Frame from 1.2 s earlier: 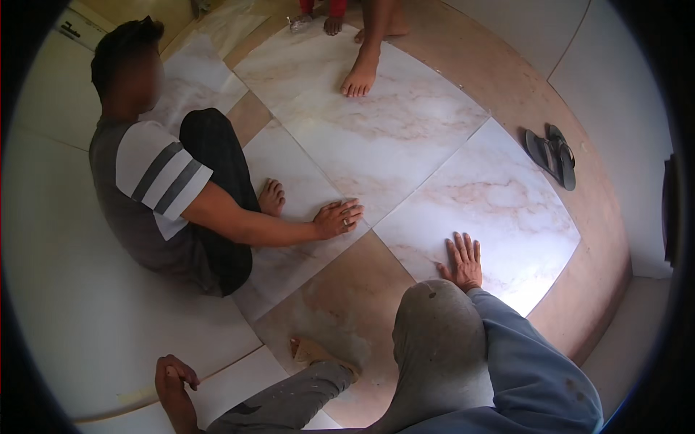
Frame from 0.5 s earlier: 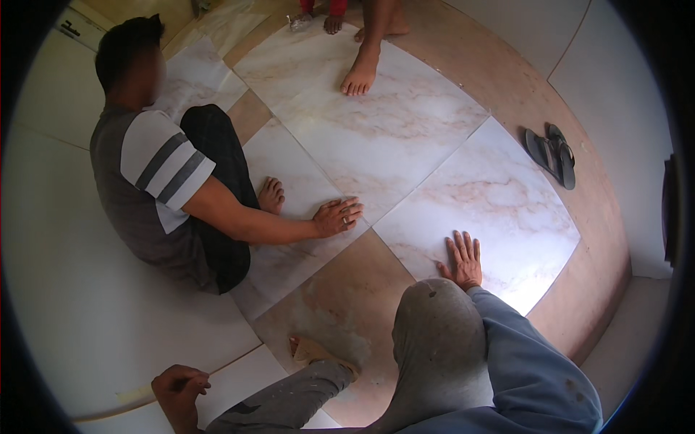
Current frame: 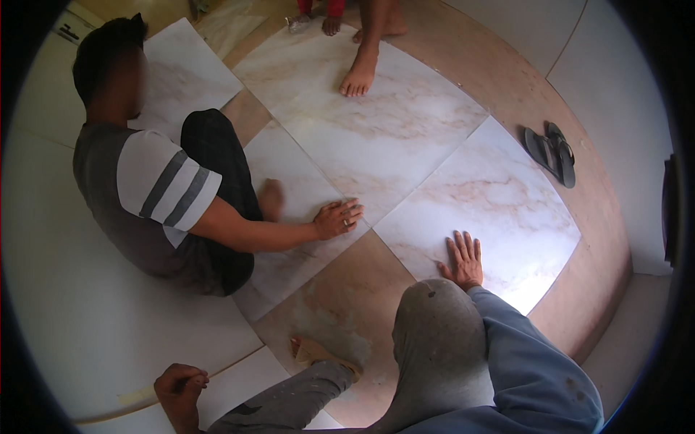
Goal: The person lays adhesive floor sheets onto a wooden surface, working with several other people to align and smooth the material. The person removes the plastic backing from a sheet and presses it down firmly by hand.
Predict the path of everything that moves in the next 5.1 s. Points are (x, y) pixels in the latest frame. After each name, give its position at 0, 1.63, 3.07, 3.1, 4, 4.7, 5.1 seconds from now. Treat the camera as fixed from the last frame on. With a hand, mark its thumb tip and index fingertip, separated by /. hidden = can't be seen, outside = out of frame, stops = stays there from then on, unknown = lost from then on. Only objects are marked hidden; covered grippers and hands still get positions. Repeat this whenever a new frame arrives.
left hand: (198, 374)/(194, 371) (201, 374)/(195, 373) (192, 383)/(193, 381) (190, 382)/(191, 381) (182, 354)/(187, 366) (201, 384)/(200, 386) (203, 380)/(201, 378)

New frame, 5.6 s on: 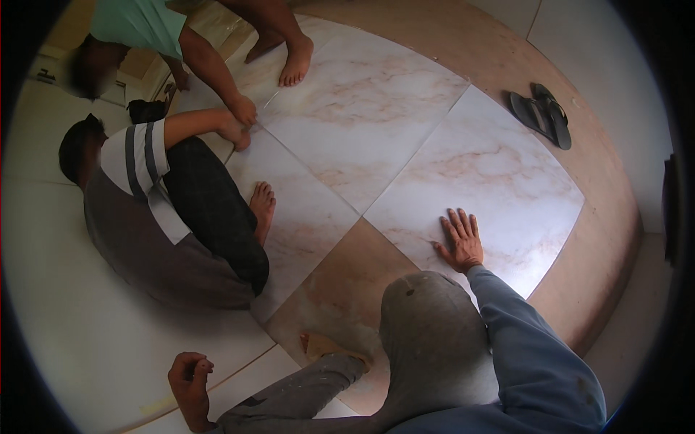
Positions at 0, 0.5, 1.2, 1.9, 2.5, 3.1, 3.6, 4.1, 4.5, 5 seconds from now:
marble-patterned floor sheet: (484, 192) (484, 192) (484, 192) (486, 210) (485, 205) (485, 203) stops
left hand: (205, 362)/(202, 360) (210, 365)/(206, 364) (221, 353)/(214, 347) (209, 337)/(204, 330) (207, 344)/(205, 335) (209, 350)/(206, 338) (213, 351)/(211, 340) (212, 355)/(211, 346) (214, 364)/(212, 355) (220, 377)/(216, 369)
right hand: (439, 245)/(446, 217) (436, 243)/(444, 216) (538, 262)/(534, 259) (515, 315)/(510, 314) (519, 306)/(514, 306) (520, 306)/(515, 306) (521, 304)/(517, 306) (526, 303)/(520, 304) (517, 300)/(517, 300) (516, 305)/(517, 302)

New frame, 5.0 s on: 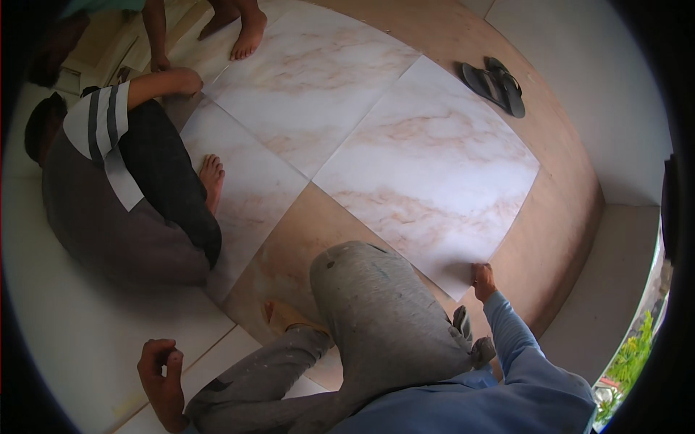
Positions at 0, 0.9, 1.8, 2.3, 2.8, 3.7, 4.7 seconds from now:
left hand: (175, 355)/(171, 347) (188, 359)/(183, 357) (161, 346)/(164, 354) (189, 356)/(180, 359) (190, 350)/(182, 354) (189, 348)/(180, 346) (193, 345)/(189, 344)

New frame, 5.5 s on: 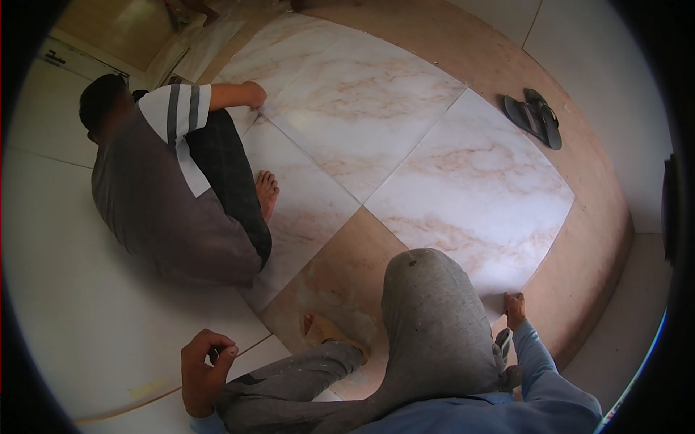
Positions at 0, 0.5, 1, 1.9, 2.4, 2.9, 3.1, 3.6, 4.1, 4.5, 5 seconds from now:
right hand: (508, 294)/(510, 293) (508, 296)/(511, 295) (508, 293)/(512, 293) (509, 292)/(512, 292) (509, 291)/(510, 292) (482, 241)/(494, 217) (466, 239)/(483, 202) (469, 237)/(486, 202) (466, 203)/(476, 202) outside outside

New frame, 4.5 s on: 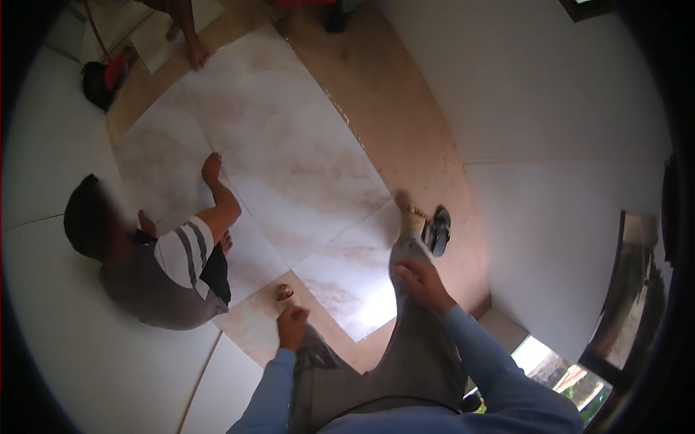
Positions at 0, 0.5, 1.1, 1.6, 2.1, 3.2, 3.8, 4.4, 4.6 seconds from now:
marble-patterned floor sheet: (353, 271) (353, 271) (353, 271) (353, 271) (353, 271) (358, 280) (359, 279) (356, 285) (370, 298)
left hand: (309, 313)/(305, 313) (396, 379)/(396, 380) (414, 207)/(413, 209) (402, 179)/(398, 182) (394, 195)/(393, 196) (389, 248)/(387, 244) (391, 244)/(384, 240) (394, 245)/(399, 250) (404, 259)/(410, 263)
right hand: (400, 269)/(397, 264) (477, 178)/(471, 178) (453, 113)/(449, 116) (368, 62)/(373, 66) (314, 95)/(319, 98) (320, 112)/(323, 114) (319, 110)/(321, 111) (321, 106)/(322, 108) (321, 111)/(322, 114)

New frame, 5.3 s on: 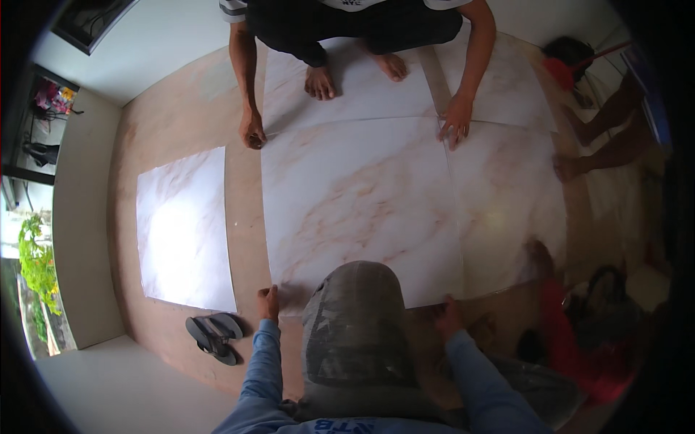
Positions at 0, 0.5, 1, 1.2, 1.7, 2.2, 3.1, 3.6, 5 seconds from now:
left hand: (274, 286)/(270, 289) (277, 291)/(270, 290) (271, 297)/(265, 295) (271, 296)/(266, 295) (264, 296)/(261, 294) (266, 294)/(264, 292) (259, 274)/(256, 276) (345, 232)/(341, 231) (250, 174)/(240, 154)
right hand: (448, 295)/(442, 293) (442, 302)/(438, 302) (437, 305)/(430, 305) (439, 304)/(432, 304) (487, 289)/(480, 290) (484, 280)/(491, 275) (517, 241)/(517, 246) (499, 173)/(509, 172) (459, 163)/(460, 164)

